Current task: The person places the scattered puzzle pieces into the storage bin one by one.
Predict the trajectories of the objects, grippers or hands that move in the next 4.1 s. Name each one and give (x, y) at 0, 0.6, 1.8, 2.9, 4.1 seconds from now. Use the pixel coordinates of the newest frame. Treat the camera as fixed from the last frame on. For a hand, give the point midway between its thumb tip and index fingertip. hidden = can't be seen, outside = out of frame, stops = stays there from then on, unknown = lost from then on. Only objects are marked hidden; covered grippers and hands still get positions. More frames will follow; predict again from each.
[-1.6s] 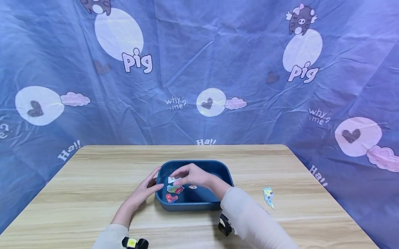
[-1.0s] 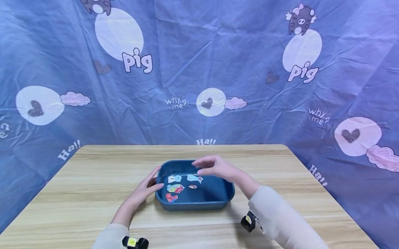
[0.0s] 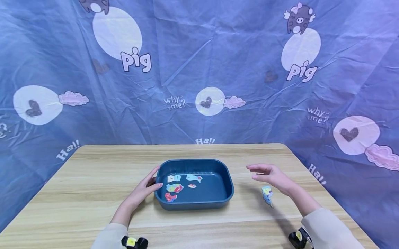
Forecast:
right hand: (255, 174) (268, 183) (269, 190) (269, 194) (275, 195)

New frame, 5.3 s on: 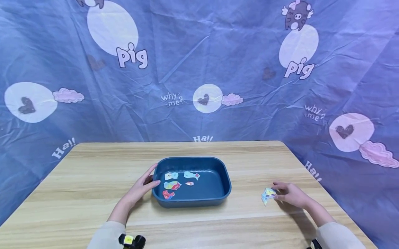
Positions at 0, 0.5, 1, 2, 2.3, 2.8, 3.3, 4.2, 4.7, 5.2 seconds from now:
light blue and yellow puzzle piece: (268, 195) (268, 195) (267, 195) (258, 186) (258, 186) (258, 187) (258, 187) (256, 182) (253, 175) (245, 164)
right hand: (277, 195) (277, 196) (277, 196) (268, 190) (268, 191) (266, 188) (265, 189) (266, 184) (263, 176) (254, 166)

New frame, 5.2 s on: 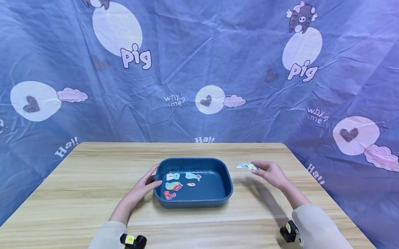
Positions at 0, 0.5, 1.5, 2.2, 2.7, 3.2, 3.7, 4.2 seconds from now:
light blue and yellow puzzle piece: (247, 166) (237, 158) (213, 160) (199, 173) (196, 179) (195, 184) (194, 187) (194, 190)
right hand: (256, 168) (245, 160) (221, 162) (207, 175) (203, 181) (202, 187) (202, 188) (200, 192)

